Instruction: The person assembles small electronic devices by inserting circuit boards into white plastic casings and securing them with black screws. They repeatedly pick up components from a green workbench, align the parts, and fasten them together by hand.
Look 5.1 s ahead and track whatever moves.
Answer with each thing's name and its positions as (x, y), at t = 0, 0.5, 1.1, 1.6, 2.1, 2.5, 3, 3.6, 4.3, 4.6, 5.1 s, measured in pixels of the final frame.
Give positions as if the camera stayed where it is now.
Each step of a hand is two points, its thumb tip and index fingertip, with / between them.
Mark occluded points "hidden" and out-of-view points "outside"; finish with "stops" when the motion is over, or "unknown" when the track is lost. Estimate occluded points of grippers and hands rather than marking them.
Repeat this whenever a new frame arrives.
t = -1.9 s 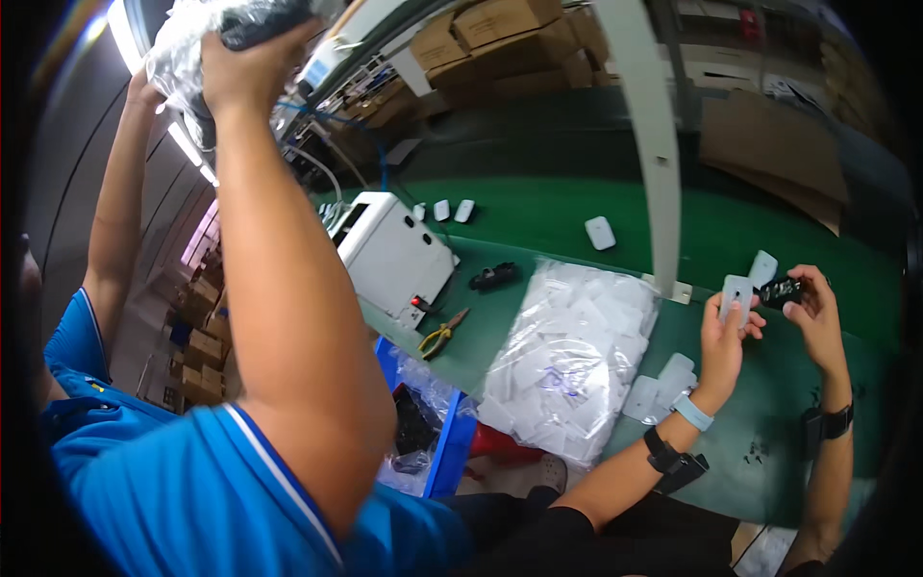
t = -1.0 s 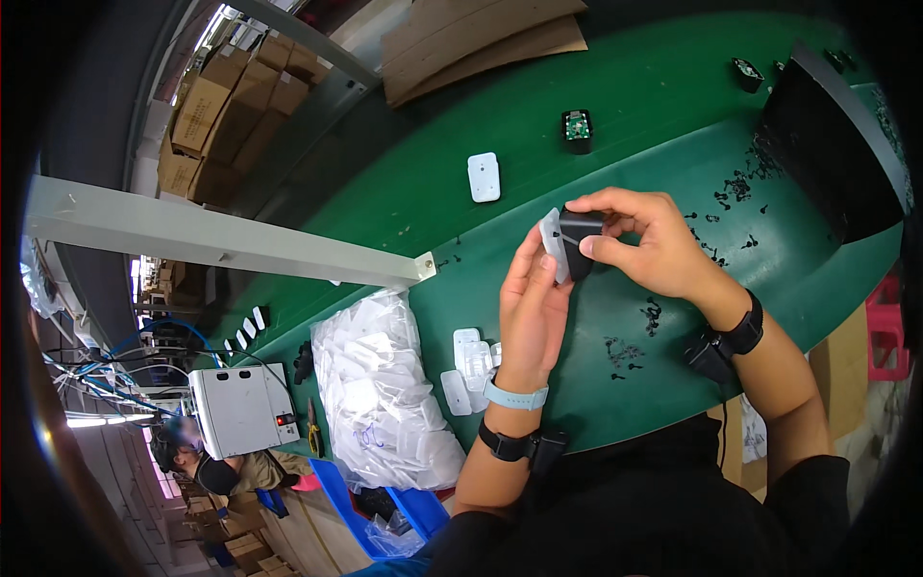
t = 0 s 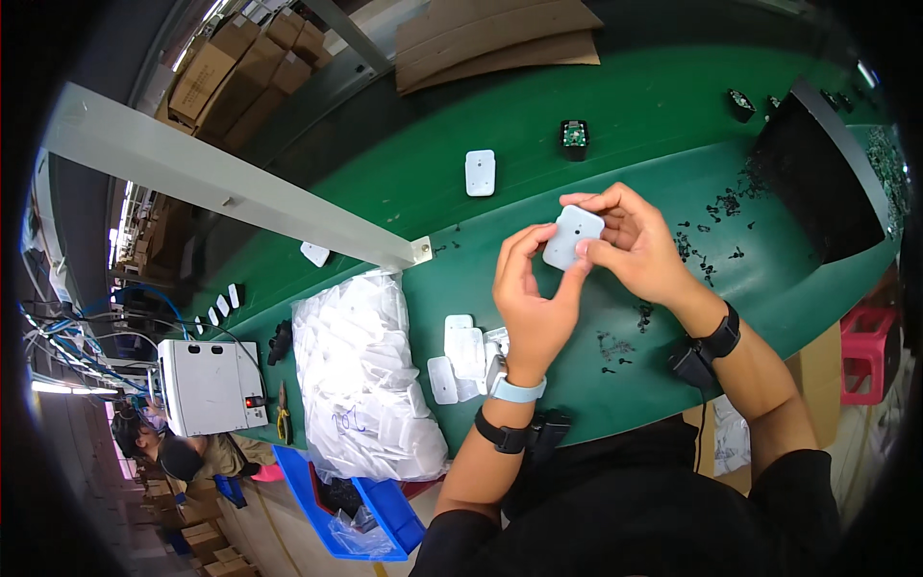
white plastic cover: (573, 238) (590, 179) (610, 123) stops
white plastic cover: (466, 352) (466, 352) (466, 352) (466, 352) (455, 343) (512, 273) (577, 257) (600, 277) (605, 285) stops
small black plastic pin: hidden hidden hidden hidden hidden hidden (626, 273) (608, 268) stops
left hand: (575, 255)/(552, 225) (562, 239)/(544, 221) (526, 245)/(518, 236) (481, 361)/(453, 350) (461, 351)/(443, 339) (529, 282)/(493, 251) (581, 262)/(569, 228) (609, 277)/(599, 241) (611, 278)/(602, 244) (610, 279)/(593, 249) (611, 285)/(599, 253)
right hand: (583, 249)/(586, 211) (606, 175)/(596, 148) (621, 124)/(618, 112) (634, 268)/(634, 267) (654, 295)/(650, 294) (649, 291)/(647, 290) (635, 274)/(633, 268) (614, 266)/(615, 259) (614, 266)/(619, 257) stops

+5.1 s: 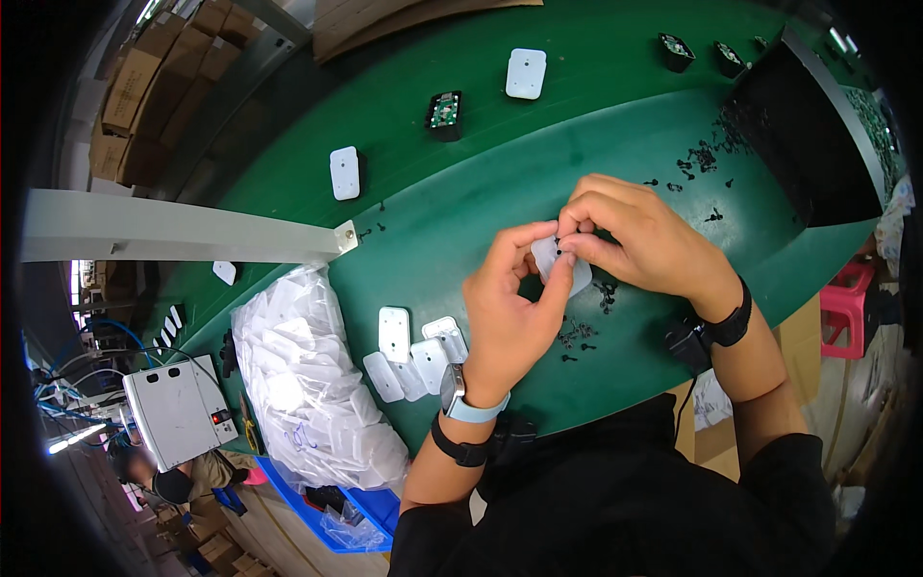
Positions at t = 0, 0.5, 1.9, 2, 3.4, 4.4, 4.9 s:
white plastic cover: (560, 265) (558, 235) (524, 228) (514, 224) (485, 216) (525, 227) (526, 242)
black housing with circuit board: (444, 114) (444, 114) (444, 114) (444, 114) (565, 178) (547, 222) (534, 218)
small black plastic pin: (558, 244) (564, 233) (526, 222) (514, 217) (480, 211) hidden hidden
left hand: (567, 260)/(549, 224) (568, 258)/(527, 195) (514, 232)/(514, 219) (501, 227)/(502, 215) (455, 216)/(487, 177) (552, 255)/(530, 199) (554, 256)/(494, 209)
right hand: (571, 247)/(580, 232) (573, 235)/(589, 222) (558, 233)/(543, 189) (552, 222)/(537, 178) (586, 160)/(550, 128) (553, 241)/(538, 196) (548, 276)/(529, 170)

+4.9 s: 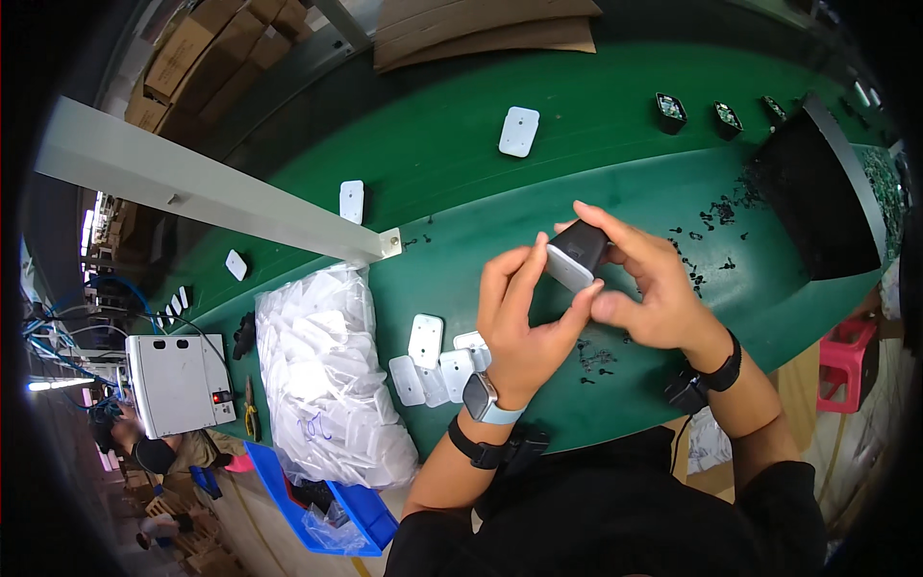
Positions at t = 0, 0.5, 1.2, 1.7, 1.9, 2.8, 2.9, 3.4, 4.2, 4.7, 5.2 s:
white plastic cover: (568, 268) (590, 297) (580, 312) (576, 315) (570, 277) (518, 231) (518, 246) (521, 247) (572, 259) (556, 262) (558, 275)
black housing with circuit board: (578, 248) (595, 270) (586, 284) (584, 285) (575, 248) (524, 248) (515, 248) (475, 248) (547, 248) (508, 238) (513, 251)
left hand: (588, 284)/(545, 236) (572, 287)/(573, 254) (564, 293)/(581, 285) (569, 306)/(559, 281) (551, 271)/(547, 238) (512, 255)/(499, 216) (510, 269)/(496, 232) (528, 275)/(474, 221) (537, 270)/(523, 233) (492, 266)/(474, 231) (493, 285)/(467, 240)
right hand: (584, 300)/(580, 206) (590, 295)/(590, 228) (580, 312)/(585, 245) (573, 318)/(581, 259) (582, 290)/(570, 234) (523, 240)/(508, 183) (517, 254)/(505, 197) (519, 268)/(510, 189) (573, 273)/(550, 208) (571, 287)/(564, 255) (575, 299)/(574, 269)

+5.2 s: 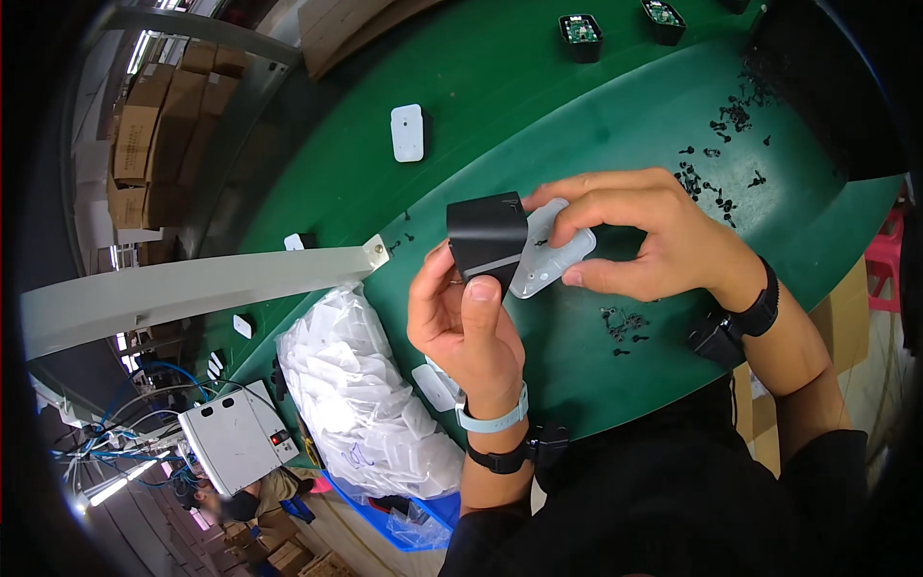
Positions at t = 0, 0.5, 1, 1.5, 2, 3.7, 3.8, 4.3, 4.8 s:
white plastic cover: (549, 251) (559, 251) (564, 247) (568, 244) (551, 224) (548, 256) (551, 257) (554, 270) (561, 266)
black housing with circuit board: (486, 239) (497, 254) (525, 234) (501, 230) stops
small black plastic pin: (542, 242) hidden hidden hidden hidden (560, 242) (560, 243) (557, 256) (567, 262)
left hand: (473, 286)/(432, 242) (484, 315)/(436, 259) (504, 275)/(471, 235) (500, 240)/(474, 222) (528, 248)/(511, 219) (524, 246)/(536, 233) (525, 241)/(539, 230) (522, 230)/(552, 245) (533, 240)/(556, 243)
right hand: (578, 274)/(566, 240) (581, 279)/(570, 256) (594, 260)/(584, 252) (603, 235)/(562, 222) (582, 229)/(562, 218) (587, 242)/(581, 231) (585, 243)/(584, 233) (584, 256)/(579, 246) (584, 263)/(580, 225)

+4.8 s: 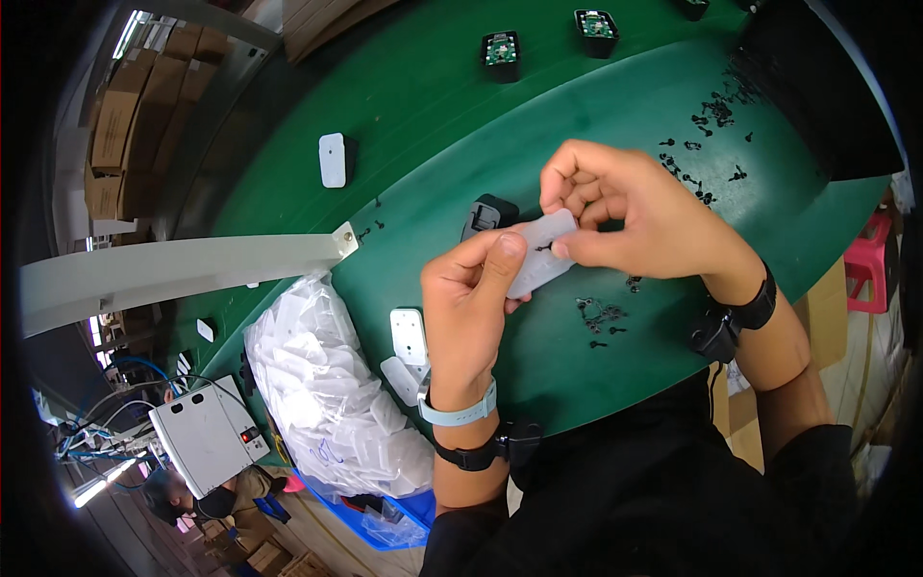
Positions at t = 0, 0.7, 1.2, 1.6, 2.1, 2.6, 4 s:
white plastic cover: (538, 252) (498, 242) (508, 241) (501, 239) (521, 238) (531, 251) (535, 210)
small black plastic pin: (544, 248) (509, 236) (519, 236) (508, 231) (531, 231) (541, 251) hidden
left hand: (509, 225)/(533, 230) (492, 234)/(495, 222) (500, 233)/(504, 221) (478, 234)/(499, 217) (525, 248)/(532, 217) (530, 262)/(547, 249) (529, 244)/(486, 187)
right hand: (562, 249)/(559, 210) (576, 195)/(563, 176) (559, 191)/(555, 200) (568, 126)/(584, 141) (553, 228)/(530, 186) (559, 270)/(533, 212) (549, 261)/(514, 177)

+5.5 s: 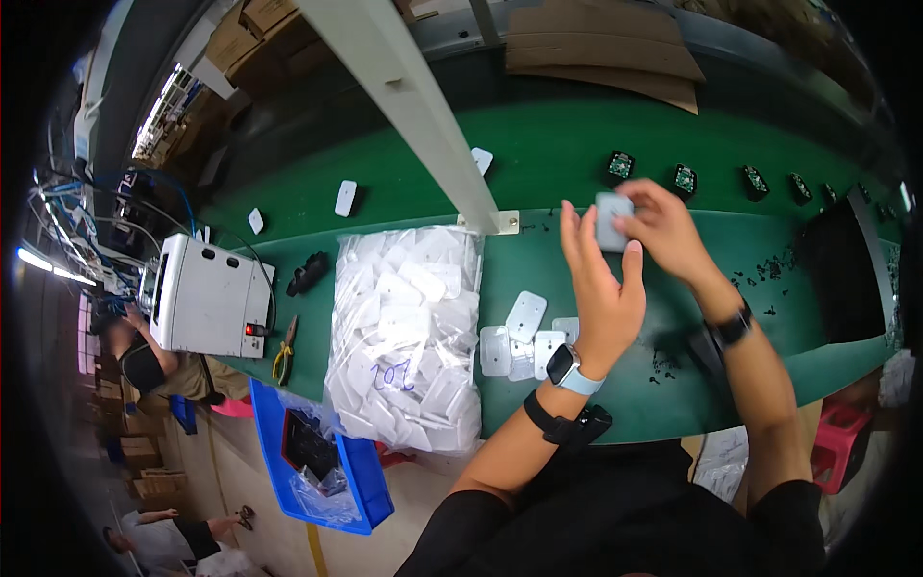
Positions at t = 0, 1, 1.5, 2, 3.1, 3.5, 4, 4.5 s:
white plastic cover: (613, 222) (561, 163) stops
white plastic cover: (525, 314) (624, 255) (642, 250) (686, 271) (688, 280) (675, 259) (660, 272) (690, 275)
small black plastic pin: hidden hidden hidden (684, 282) (684, 281) (669, 259) (677, 267) (684, 275)
left hand: (625, 240)/(593, 207) (622, 251)/(603, 213) (619, 240)/(623, 203) (670, 290)/(663, 254) (676, 306)/(673, 283) (666, 284)/(654, 240) (651, 276)/(640, 243) (664, 274)/(657, 236)
right hand: (619, 221)/(618, 196) (669, 346)/(667, 337) (689, 309)/(688, 305) (693, 295)/(698, 284) (698, 292)/(700, 287) (689, 297)/(689, 275) (668, 307)/(672, 277) (684, 303)/(694, 250)

